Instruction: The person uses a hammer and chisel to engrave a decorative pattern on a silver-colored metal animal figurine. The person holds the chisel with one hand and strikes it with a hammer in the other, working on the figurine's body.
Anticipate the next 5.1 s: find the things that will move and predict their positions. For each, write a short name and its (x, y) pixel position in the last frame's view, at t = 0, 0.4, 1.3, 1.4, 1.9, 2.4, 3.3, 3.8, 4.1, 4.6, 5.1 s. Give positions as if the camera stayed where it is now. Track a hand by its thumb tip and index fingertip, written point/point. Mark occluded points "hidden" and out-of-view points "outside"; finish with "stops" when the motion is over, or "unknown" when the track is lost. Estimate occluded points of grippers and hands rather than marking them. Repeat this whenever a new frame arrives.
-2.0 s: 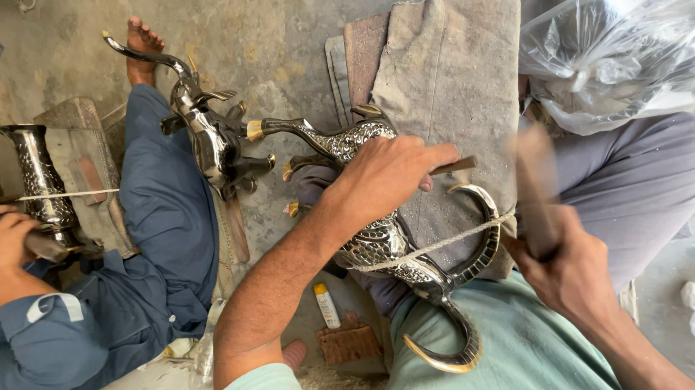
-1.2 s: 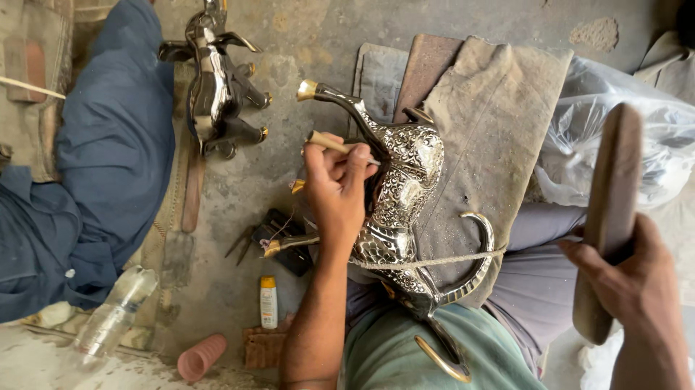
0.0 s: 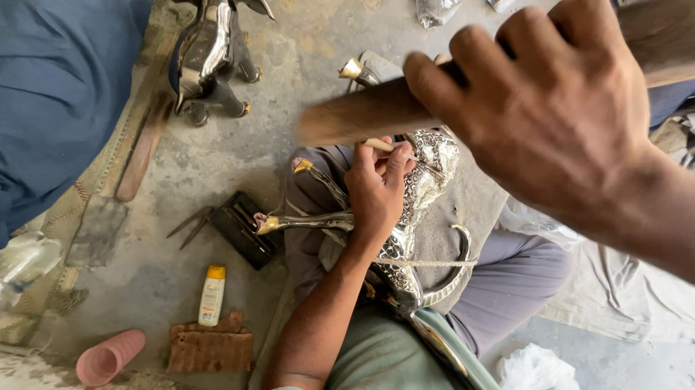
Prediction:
flat wooden mallet stick: (467, 89) (440, 105) (472, 109) (464, 113) (476, 103) (492, 100) (512, 114) (536, 139) (618, 116) (509, 259) (527, 269)
small engraving chisel: (389, 147) (389, 155) hidden hidden hidden hidden hidden hidden (335, 155) (317, 207) (348, 211)
left hand: (403, 146)/(393, 145) (412, 148)/(402, 141) (420, 153)/(412, 145) (422, 154)/(413, 148) (426, 153)/(417, 142) (432, 153)/(426, 144) (431, 155)/(421, 151) (434, 156)/(425, 142) (354, 156)/(333, 144) (336, 206)/(315, 199) (363, 211)/(342, 197)
right hand: (465, 97)/(445, 61) (470, 99)/(429, 64) (516, 105)/(485, 78) (509, 106)/(489, 82) (532, 96)/(498, 60) (541, 86)/(525, 65) (539, 103)/(542, 86) (545, 139)/(562, 121) (561, 202)/(582, 196) (496, 278)/(509, 275) (507, 281)/(520, 284)

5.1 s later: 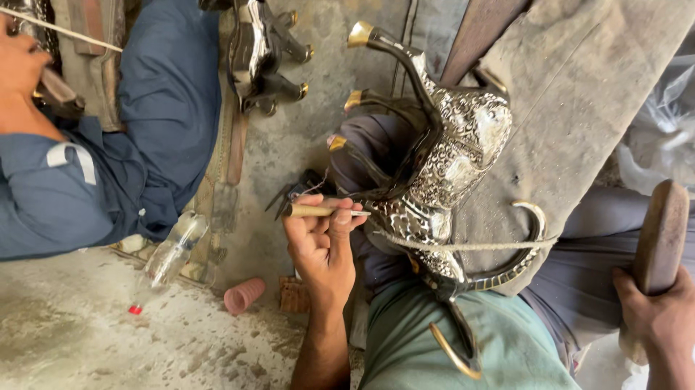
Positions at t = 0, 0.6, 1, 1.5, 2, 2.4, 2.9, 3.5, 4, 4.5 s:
flat wooden mallet stick: (655, 260) (597, 198) (561, 153) (559, 157) (544, 160) (538, 184) (514, 156) (524, 149) (528, 154) (530, 155)
small engraving chisel: (328, 211) (398, 206) (416, 206) (411, 198) (411, 194) (404, 196) (396, 198) (411, 194) stops
left hand: (343, 210)/(323, 198) (416, 216)/(402, 191) (431, 216)/(422, 196) (430, 207)/(421, 190) (427, 205)/(420, 187) (427, 205)/(422, 186) (414, 199)/(402, 191) (427, 205)/(421, 188) (421, 200)/(416, 181) (419, 199)/(415, 183)
right hand: (617, 274)/(644, 279) (607, 248)/(631, 199) (623, 177)/(590, 126) (620, 195)/(576, 138) (626, 193)/(584, 133) (619, 206)/(572, 142) (597, 172)/(548, 120) (605, 151)/(552, 108) (613, 156)/(551, 107) (607, 169)/(562, 111)

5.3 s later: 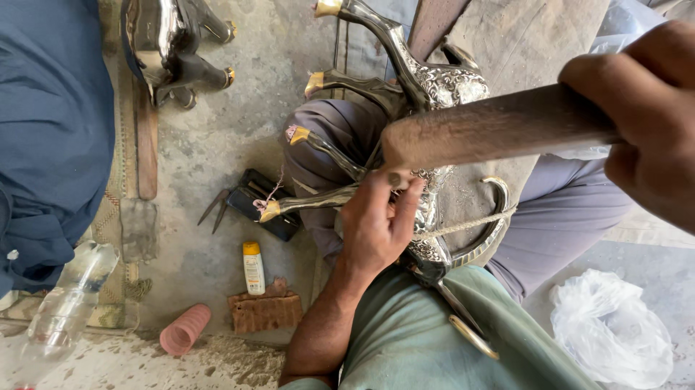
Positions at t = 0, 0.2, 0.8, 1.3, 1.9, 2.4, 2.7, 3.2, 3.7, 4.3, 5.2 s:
flat wooden mallet stick: (532, 121) (537, 110) (543, 88) (520, 126) (525, 110) (524, 132) (515, 119) (518, 87) (511, 102) (516, 86) (509, 107)
small engraving chisel: (399, 182) (396, 172) (408, 173) (409, 176) (407, 170) (404, 177) (403, 176) (399, 165) (401, 166) (399, 162) (401, 160)
left hand: (415, 184)/(404, 173) (413, 182)/(402, 172) (424, 183)/(412, 165) (424, 184)/(413, 168) (426, 182)/(413, 177) (419, 179)/(409, 170) (418, 178)/(406, 170) (417, 176)/(405, 167) (417, 175)/(407, 163) (417, 169)/(407, 156) (415, 170)/(406, 148)
right hand: (618, 125)/(572, 81) (621, 116)/(582, 63) (579, 116)/(550, 55) (596, 130)/(554, 80) (593, 136)/(554, 89) (601, 140)/(554, 82) (585, 125)/(555, 61) (577, 124)/(543, 76) (568, 112)/(549, 67) (562, 111)/(537, 59) (580, 112)/(547, 67)

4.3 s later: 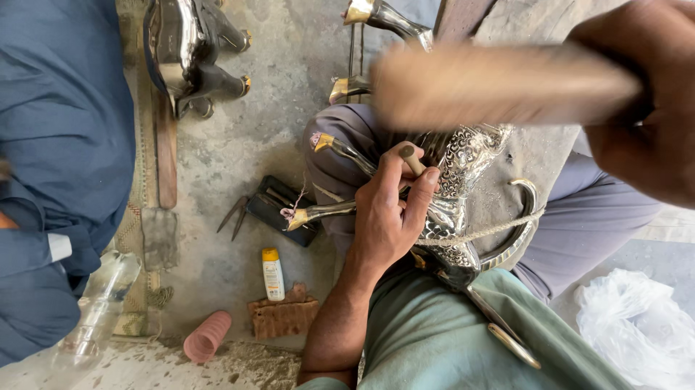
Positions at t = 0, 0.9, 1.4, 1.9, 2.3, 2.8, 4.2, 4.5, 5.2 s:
flat wooden mallet stick: (538, 85) (524, 106) (537, 103) (546, 86) (532, 104) (601, 47) (538, 98) (534, 103) (595, 125)
small engraving chisel: (415, 164) (417, 162) (422, 162) (421, 158) (415, 161) (422, 152) (426, 152) (417, 158) (364, 184)
left hand: (433, 171)/(423, 157) (432, 172)/(421, 149) (438, 176)/(427, 150) (434, 172)/(425, 147) (427, 164)/(417, 141) (434, 165)/(424, 140) (439, 160)/(436, 140) (432, 165)/(424, 156) (386, 188)/(368, 172)
right hand: (586, 110)/(560, 58) (598, 109)/(565, 64) (576, 128)/(551, 82) (606, 107)/(578, 63) (608, 91)/(577, 44) (583, 100)/(549, 48) (590, 105)/(569, 66) (597, 106)/(574, 63) (649, 149)/(643, 97)

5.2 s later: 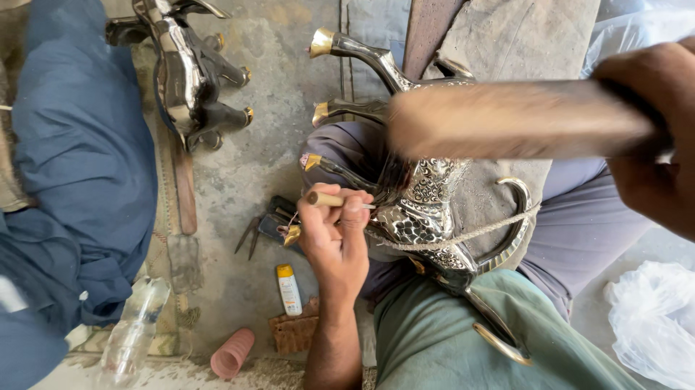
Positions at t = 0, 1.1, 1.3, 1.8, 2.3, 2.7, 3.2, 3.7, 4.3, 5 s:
flat wooden mallet stick: (554, 119) (599, 182) (592, 190) (572, 178) (577, 183) (593, 186) (585, 188) (599, 156) (572, 166) (569, 184)
small engraving chisel: (339, 202) (483, 183) (494, 176) (492, 171) (494, 170) (493, 172) (483, 164) (466, 183) (477, 182) (369, 214)
left hand: (357, 203)/(342, 190) (475, 201)/(487, 168) (484, 197)/(496, 164) (485, 193)/(490, 164) (482, 192)/(492, 161) (481, 192)/(490, 163) (487, 185)/(489, 156) (471, 197)/(465, 170) (483, 194)/(481, 164) (391, 210)/(367, 187)
right hand: (616, 137)/(592, 86) (575, 216)/(608, 169) (587, 214)/(602, 158) (575, 216)/(580, 165) (566, 222)/(588, 171) (580, 225)/(602, 172) (595, 214)/(602, 171) (595, 190)/(612, 140) (597, 189)/(608, 155) (554, 223)/(556, 217)

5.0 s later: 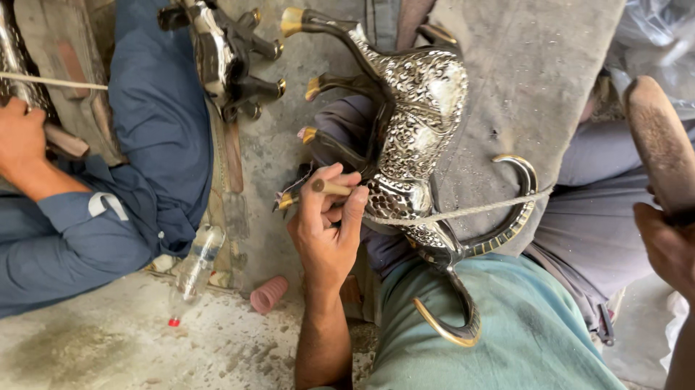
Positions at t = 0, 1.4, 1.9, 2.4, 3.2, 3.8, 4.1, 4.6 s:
flat wooden mallet stick: (668, 163) (357, 79) (346, 80) (363, 72) (380, 56) (418, 56) (454, 58) (437, 77)
small engraving chisel: (338, 190) (337, 156) (331, 161) (334, 156) (341, 155) (343, 164) (351, 169) (342, 173)
left hand: (361, 187)/(337, 165) (354, 167)/(340, 146) (347, 166)/(332, 148) (348, 164)/(339, 150) (358, 168)/(344, 147) (362, 172)/(347, 156) (366, 173)/(343, 154) (359, 179)/(345, 168)
right hand: (637, 213)/(641, 205) (379, 69)/(364, 53) (378, 61)/(339, 46) (402, 62)/(373, 51) (433, 58)/(401, 25) (381, 93)/(345, 32) (330, 103)/(337, 56) (353, 116)/(324, 64)

